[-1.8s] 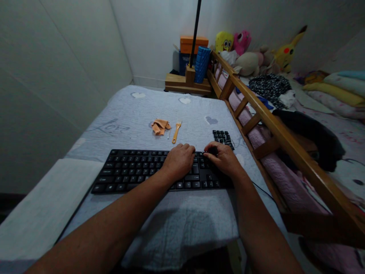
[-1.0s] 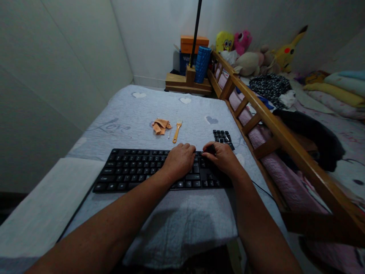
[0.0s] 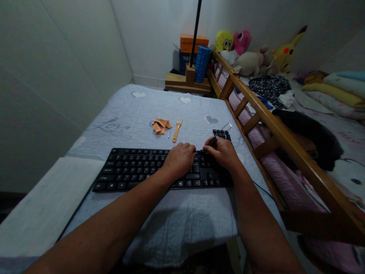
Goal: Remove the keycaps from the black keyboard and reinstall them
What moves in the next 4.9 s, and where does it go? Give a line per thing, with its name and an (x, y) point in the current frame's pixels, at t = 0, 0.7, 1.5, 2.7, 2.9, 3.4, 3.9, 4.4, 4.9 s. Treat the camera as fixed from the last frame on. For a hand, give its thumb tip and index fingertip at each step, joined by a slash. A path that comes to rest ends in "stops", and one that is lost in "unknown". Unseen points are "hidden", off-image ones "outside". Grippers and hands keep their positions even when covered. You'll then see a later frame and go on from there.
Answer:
black-handled wire keycap puller: (213, 141) (209, 146) (232, 138) (233, 138) (233, 137) (223, 143) (219, 146) stops
black keycap: (201, 151) (198, 152) (202, 141) (201, 129) stops
left hand: (195, 153)/(194, 154) (196, 154)/(197, 153) (200, 142)/(198, 140) (199, 130)/(199, 128) (199, 131)/(199, 128) (199, 131)/(199, 126) (195, 144)/(197, 140) (197, 151)/(199, 147) (202, 152)/(204, 153)
right hand: (204, 147)/(204, 147) (200, 150)/(200, 150) (222, 138)/(223, 140) (223, 138)/(224, 139) (223, 138)/(224, 139) (214, 146)/(215, 146) (207, 151)/(210, 148) (211, 149)/(209, 151) (207, 151)/(208, 150)

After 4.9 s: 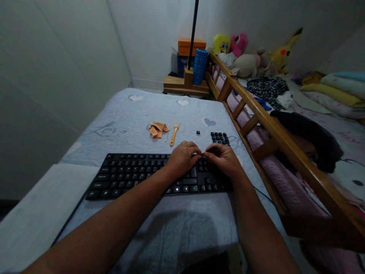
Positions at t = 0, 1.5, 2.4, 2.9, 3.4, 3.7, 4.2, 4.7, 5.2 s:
black-handled wire keycap puller: (216, 151) (215, 153) (214, 150) (213, 147) (218, 145) (225, 142) (225, 144) (217, 146) (209, 150)
black keycap: (203, 155) (203, 155) (203, 156) (203, 155) (200, 153) (198, 151) (197, 141) (197, 144) (199, 150)
left hand: (199, 156)/(201, 157) (194, 153)/(195, 155) (198, 157)/(200, 157) (201, 159)/(202, 155) (199, 155)/(199, 154) (196, 152)/(197, 151) (195, 142)/(196, 141) (195, 145)/(196, 143) (197, 151)/(198, 150)
right hand: (204, 155)/(205, 154) (206, 156)/(205, 155) (206, 154)/(206, 155) (205, 153)/(205, 153) (210, 149)/(211, 152) (217, 144)/(214, 149) (220, 146)/(215, 149) (213, 149)/(206, 147) (201, 152)/(198, 150)

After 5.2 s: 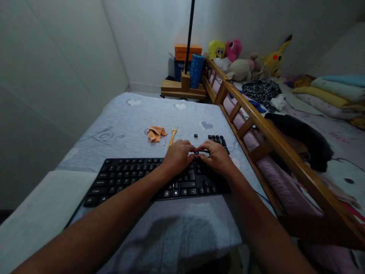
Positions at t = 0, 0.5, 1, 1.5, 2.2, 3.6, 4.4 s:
black-handled wire keycap puller: (206, 153) (206, 131) (204, 132) (204, 132) (233, 146) (220, 159) (218, 154)
black keycap: (197, 153) (202, 136) stops
left hand: (195, 155)/(196, 153) (193, 160)/(191, 160) stops
right hand: (199, 156)/(196, 153) (204, 136)/(203, 135) (201, 136)/(200, 135) (201, 137)/(200, 135) (223, 143)/(220, 150) (211, 161)/(211, 160) (211, 156)/(212, 155)

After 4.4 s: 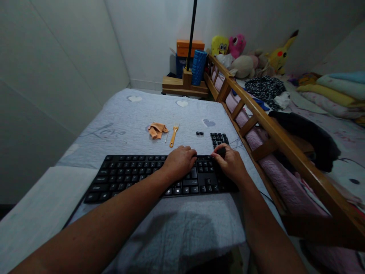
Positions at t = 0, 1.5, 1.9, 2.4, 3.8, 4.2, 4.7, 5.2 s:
black-handled wire keycap puller: (221, 152) (211, 156) (212, 150) (210, 128) (232, 135) (218, 158) (215, 164) (215, 164)
black keycap: (212, 156) (201, 156) (203, 150) (206, 133) stops
left hand: (196, 157)/(195, 158) (199, 159)/(200, 156) (197, 156)/(200, 152) (195, 156)/(198, 152) (195, 157)/(197, 158) stops
right hand: (214, 154)/(214, 153) (207, 156)/(201, 153) (206, 150)/(203, 150) (208, 133)/(207, 132) (234, 126)/(226, 137) (210, 160)/(208, 161) (205, 165)/(205, 166) (207, 165)/(207, 167)

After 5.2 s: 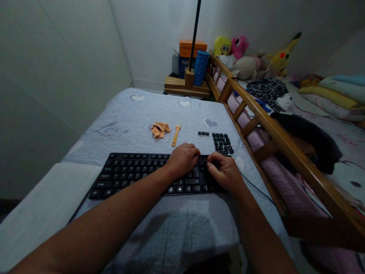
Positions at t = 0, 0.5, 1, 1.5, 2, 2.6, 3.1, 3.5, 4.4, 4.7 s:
left hand: (197, 157)/(199, 158) (197, 156)/(199, 158) (197, 156)/(198, 157) (197, 156)/(199, 158) (196, 156)/(198, 158) (197, 156)/(198, 158) (197, 157)/(198, 159) (197, 157)/(199, 159) (203, 168)/(205, 164) (204, 168)/(205, 163)
right hand: (210, 164)/(209, 166) (211, 164)/(209, 166) (209, 163)/(207, 166) (209, 165)/(206, 169) (208, 168)/(206, 173) (207, 167)/(207, 165) (207, 163)/(206, 162) stops

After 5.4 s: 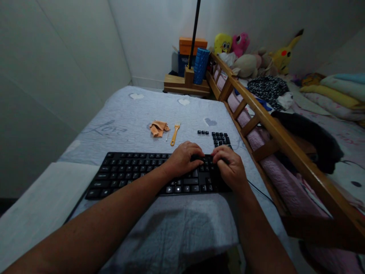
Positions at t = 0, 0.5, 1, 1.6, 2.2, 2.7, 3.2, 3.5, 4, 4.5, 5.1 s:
black-handled wire keycap puller: (224, 160) (215, 159) (211, 136) (204, 133) (202, 134) (203, 134) (206, 131) (230, 131) (226, 159) (219, 164) (219, 164)
black keycap: (203, 158) (204, 157) (203, 139) (199, 136) stops
left hand: (202, 163)/(204, 159) (202, 160)/(204, 156) (197, 152)/(199, 147) (196, 154)/(199, 152) (196, 155)/(199, 153) (196, 155)/(199, 153) (196, 154)/(199, 153) (197, 156)/(199, 155) (198, 161)/(201, 159) stops
right hand: (219, 162)/(216, 165) (207, 159)/(204, 155) (206, 142)/(205, 139) (202, 136)/(201, 135) (201, 137)/(201, 135) (203, 137)/(201, 134) (203, 134)/(202, 133) (230, 119)/(222, 131) (215, 160)/(216, 161) (211, 165)/(210, 168) (214, 165)/(212, 168)

